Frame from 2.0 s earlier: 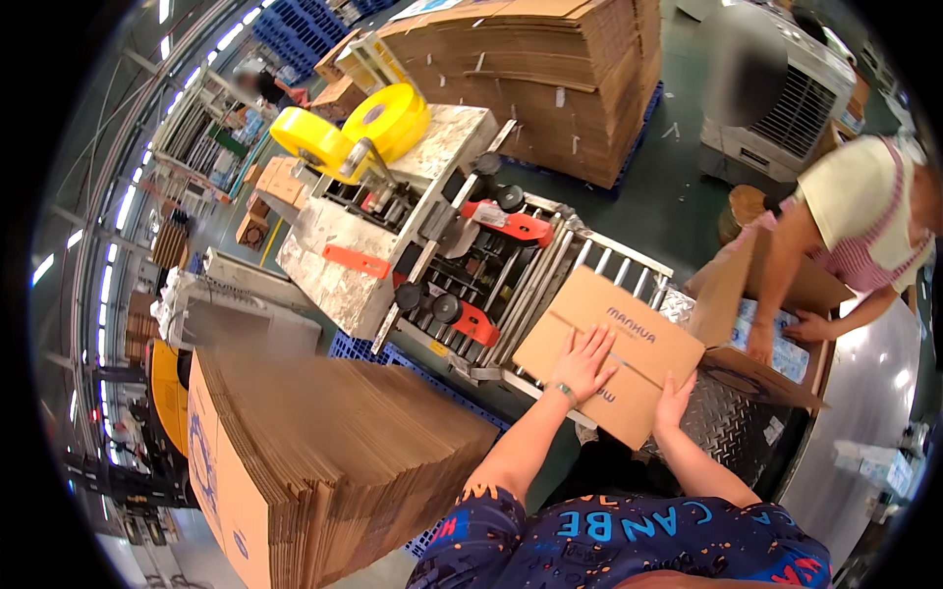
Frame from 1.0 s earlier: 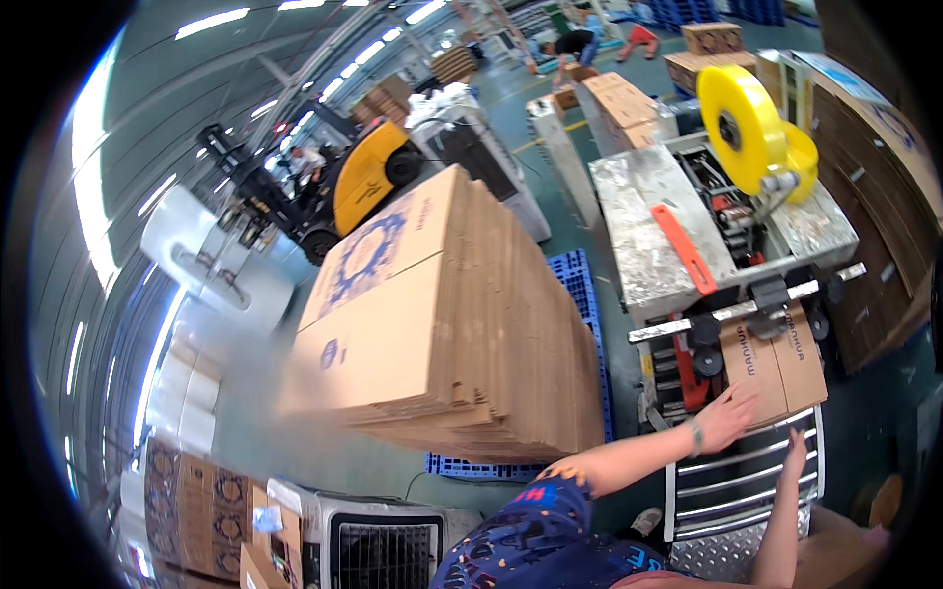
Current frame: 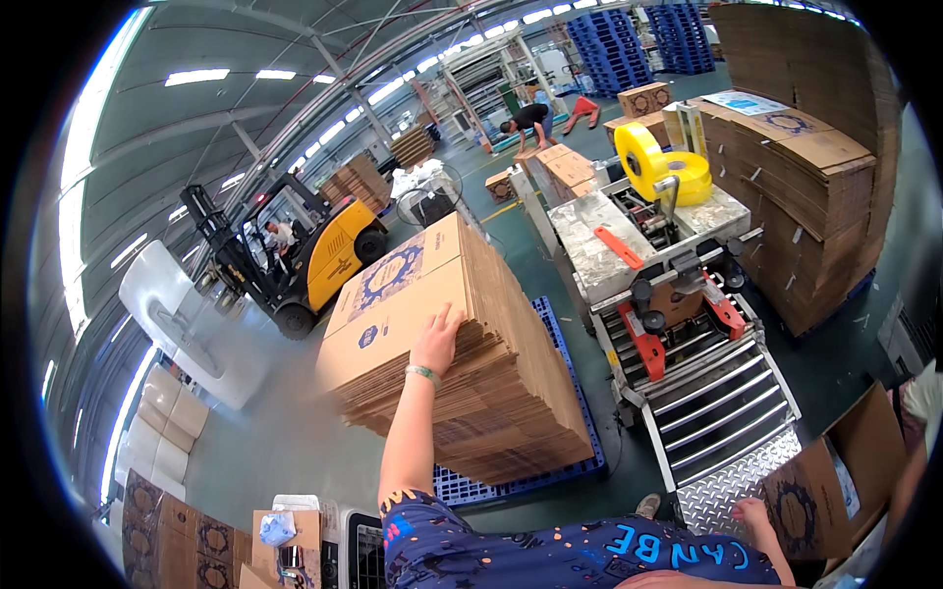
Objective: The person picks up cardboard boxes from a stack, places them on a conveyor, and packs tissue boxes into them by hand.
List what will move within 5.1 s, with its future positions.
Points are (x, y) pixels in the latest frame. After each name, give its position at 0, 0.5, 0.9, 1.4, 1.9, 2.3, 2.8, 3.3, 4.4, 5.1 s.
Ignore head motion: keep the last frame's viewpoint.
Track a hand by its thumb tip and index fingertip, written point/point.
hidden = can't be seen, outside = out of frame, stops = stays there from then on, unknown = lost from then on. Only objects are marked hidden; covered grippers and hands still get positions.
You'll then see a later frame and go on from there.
brown cardboard box: (392, 302) (380, 300) (467, 302) (766, 496) (764, 513) (760, 531) (775, 533) (766, 573) (739, 489) (783, 562)
left hand: (450, 334)/(460, 316) (405, 340)/(404, 335) (675, 426)/(597, 400) (729, 338)/(741, 345) (774, 449)/(743, 396) (765, 472)/(779, 424) (766, 421)/(752, 412) (716, 588)/(749, 569) (700, 403)/(699, 423) (768, 520)/(777, 498)
right hand: (737, 503)/(735, 506) (751, 517)/(748, 521) (730, 508)/(753, 473) outside (781, 564)/(773, 565) (771, 588)/(794, 565) outside outside (761, 567)/(765, 565) outside/(768, 588)

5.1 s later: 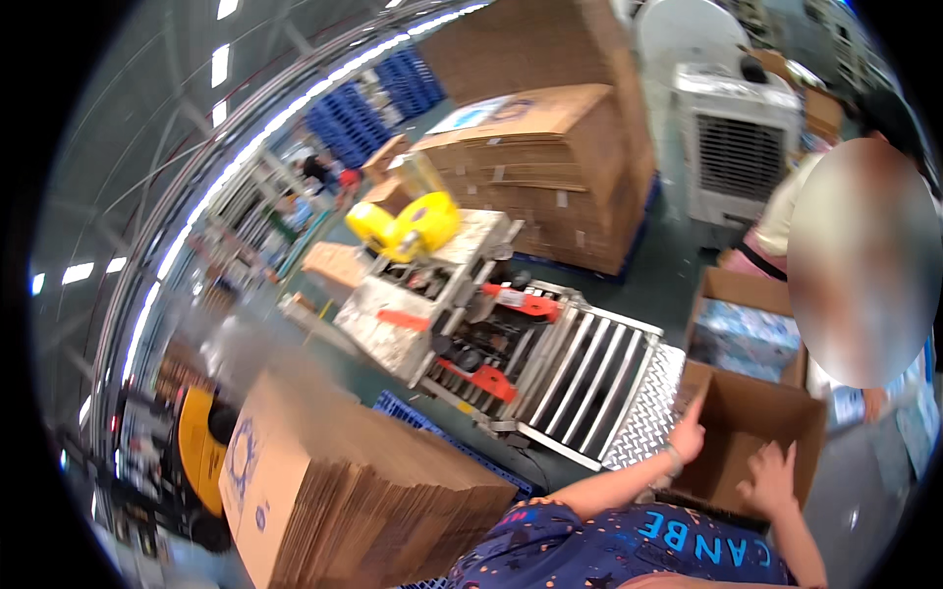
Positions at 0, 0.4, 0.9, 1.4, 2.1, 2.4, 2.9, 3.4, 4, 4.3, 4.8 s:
blue floral tissue pack: hidden (918, 426) (919, 436) (882, 475) (843, 525) (852, 475) (730, 490) (716, 502) hidden hidden hidden
blue floral tissue pack: hidden hidden hidden hidden (907, 419) (870, 469) (858, 376) (739, 476) hidden hidden hidden
left hand: (697, 427)/(687, 407) (632, 424)/(613, 418) (715, 435)/(728, 416) (834, 467)/(856, 444) (816, 513)/(838, 503) (823, 477)/(852, 462) (684, 491)/(714, 466) (695, 506)/(698, 485) (761, 452)/(767, 441) (817, 440)/(827, 430) (830, 450)/(860, 424)
right hand: (743, 486)/(753, 462) (802, 464)/(818, 447) (907, 431)/(925, 411) (858, 479)/(869, 454) (890, 464)/(917, 434) (859, 523)/(895, 484) (851, 449)/(892, 405) (707, 488)/(710, 459) (913, 433)/(924, 419) (892, 429)/(906, 405) unknown

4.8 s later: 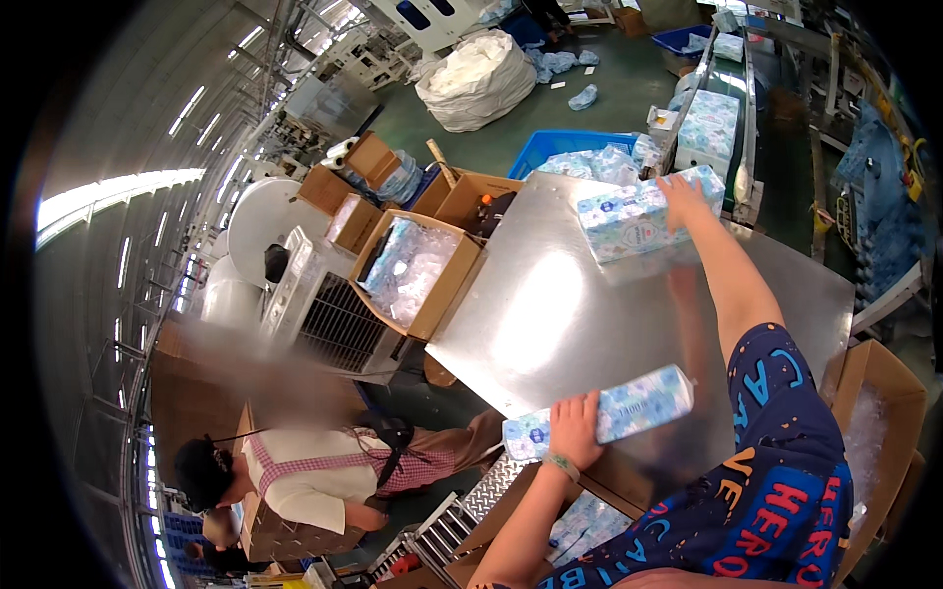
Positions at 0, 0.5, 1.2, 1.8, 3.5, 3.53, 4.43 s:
blue floral tissue pack: (601, 414) (538, 490) (539, 537) (539, 551) hidden hidden hidden
blue floral tissue pack: (648, 214) (673, 324) outside (577, 527) hidden hidden hidden
left hand: (603, 435)/(594, 389) (545, 483)/(524, 463) (611, 555)/(595, 521) (580, 538)/(567, 516) (533, 540)/(536, 538) (534, 540)/(536, 538) (567, 530)/(567, 523)
right hand: (661, 222)/(656, 174) (704, 345)/(695, 277) (550, 579)/(488, 585) (555, 526)/(542, 519) (826, 341)/(825, 342) (828, 345)/(827, 346) (813, 474)/(812, 476)

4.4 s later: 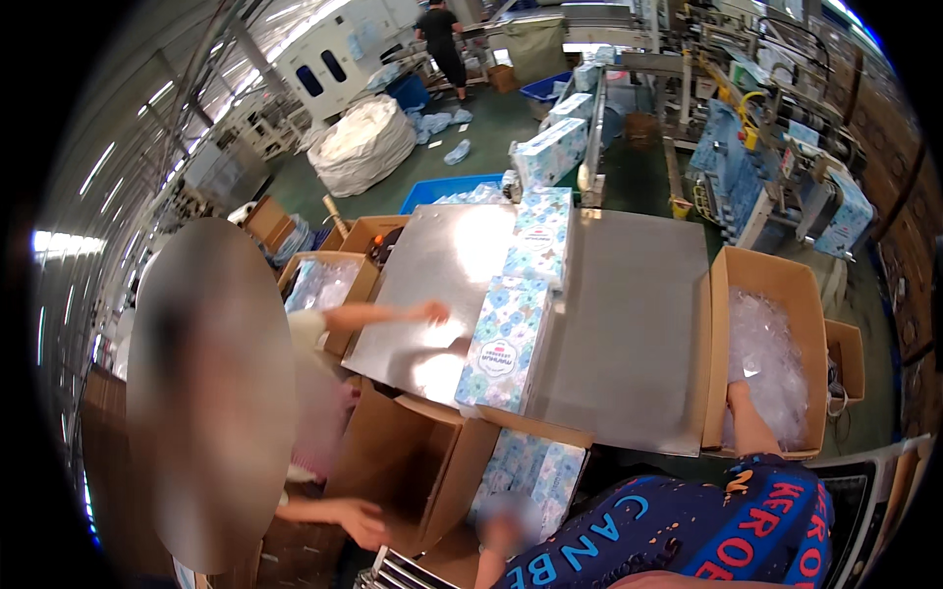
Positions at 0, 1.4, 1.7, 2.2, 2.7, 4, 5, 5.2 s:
brown cardboard box: (516, 493) (516, 493) (516, 493) (516, 493) (516, 493) (516, 493) (468, 576) outside
blue floral tissue pack: (551, 152) (547, 238) (524, 285) (502, 334) (436, 421) (542, 499) (506, 584) (506, 584)
blue floral tissue pack: (570, 110) (570, 110) (570, 110) (517, 203) (562, 323) (471, 495) (440, 565) (440, 565)
left hand: (518, 514)/(515, 508) (520, 502)/(513, 492) (514, 420)/(504, 406) (512, 364)/(475, 338) (494, 473)/(435, 469) (494, 522)/(460, 525) outside outside
right hand: (732, 387)/(733, 390) (536, 259)/(509, 239) (511, 330)/(481, 306) (490, 241)/(500, 234) (566, 350)/(554, 317) (506, 465)/(491, 455) (498, 511)/(485, 501) outside/(446, 573)

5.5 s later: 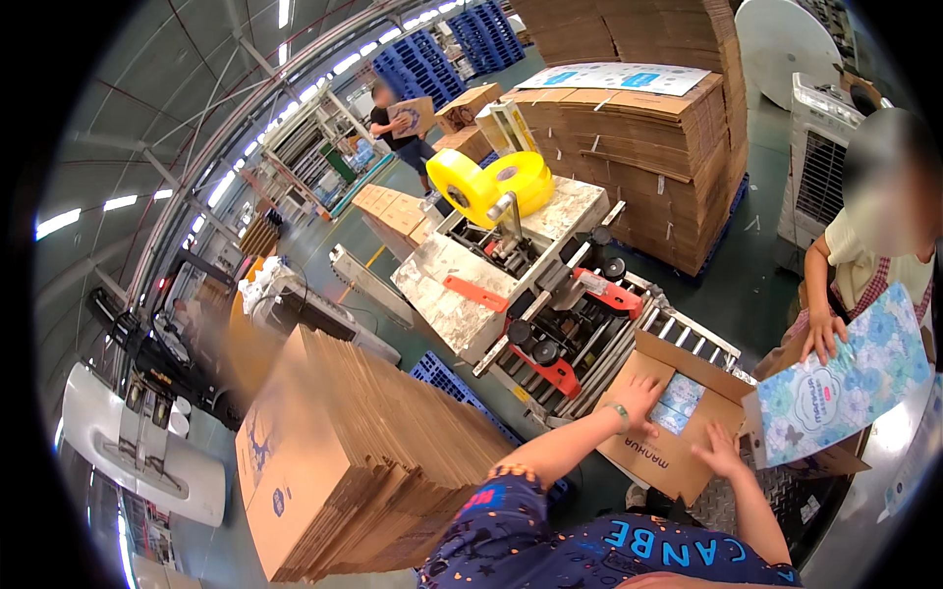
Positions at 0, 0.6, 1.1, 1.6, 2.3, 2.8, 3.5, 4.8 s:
brown cardboard box: (670, 417) (665, 423) (631, 338) (582, 308) (571, 335) (571, 335) hidden hidden
brown cardboard box: (287, 456) (287, 456) (287, 456) (287, 456) (279, 451) (304, 478) (756, 532) (791, 520)
left hand: (649, 438)/(662, 388) (668, 444)/(666, 411) (636, 355)/(639, 331) (596, 378)/(593, 360) (348, 467)/(342, 454) (390, 513)/(359, 530) (695, 459)/(689, 448) (713, 568)/(759, 535)
right hand: (691, 459)/(709, 424) (707, 457)/(738, 443) (686, 370)/(708, 363) (665, 355)/(659, 362) (726, 463)/(723, 467) (751, 494)/(752, 489) (787, 562)/(797, 566) (761, 578)/(771, 546)

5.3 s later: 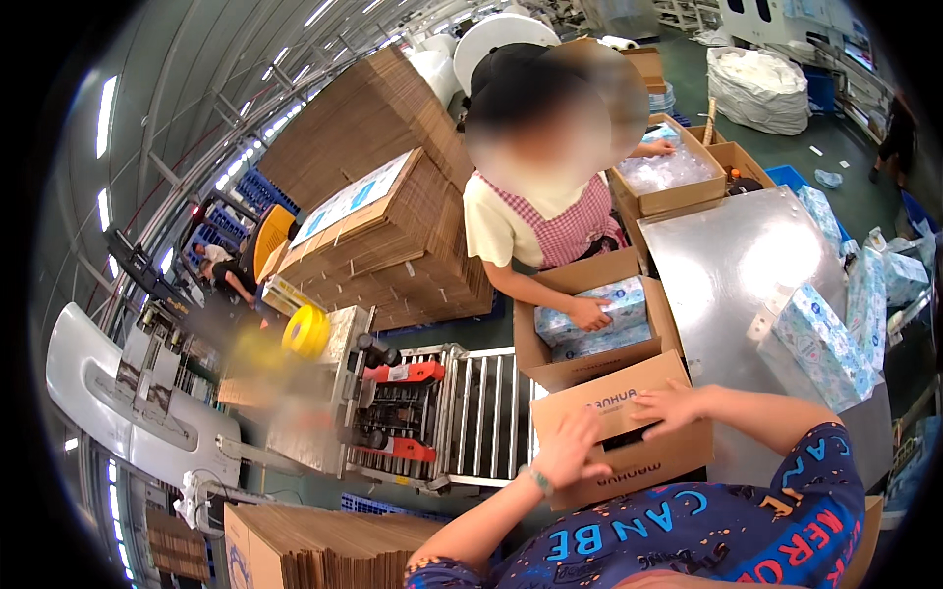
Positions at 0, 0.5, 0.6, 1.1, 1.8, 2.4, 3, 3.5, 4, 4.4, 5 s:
brown cardboard box: (622, 434) (549, 443) (525, 453) (652, 410) (621, 411) (572, 416) (531, 418) stops
flat orange-red metal bar: (314, 423) (314, 423) (314, 423) (314, 423) (314, 423) (308, 426) (340, 408) (387, 300) (395, 330) (394, 333) (373, 314)
left hand: (610, 466)/(603, 423) (434, 451)/(452, 449) (425, 454)/(450, 456) (582, 434)/(572, 416) (524, 434)/(538, 443) (384, 480)/(387, 478) (347, 481)/(357, 481) (356, 478)/(359, 485) (354, 480)/(358, 488) (355, 477)/(359, 485) (356, 472)/(360, 481)
right hand: (650, 428)/(638, 407) (622, 427)/(631, 422) (602, 439)/(601, 435) (592, 457)/(604, 434) (600, 331)/(599, 324) (321, 433)/(321, 417) (356, 409)/(356, 397) (404, 316)/(407, 309) (415, 334)/(415, 328) (413, 330)/(413, 324) (391, 332)/(393, 325)

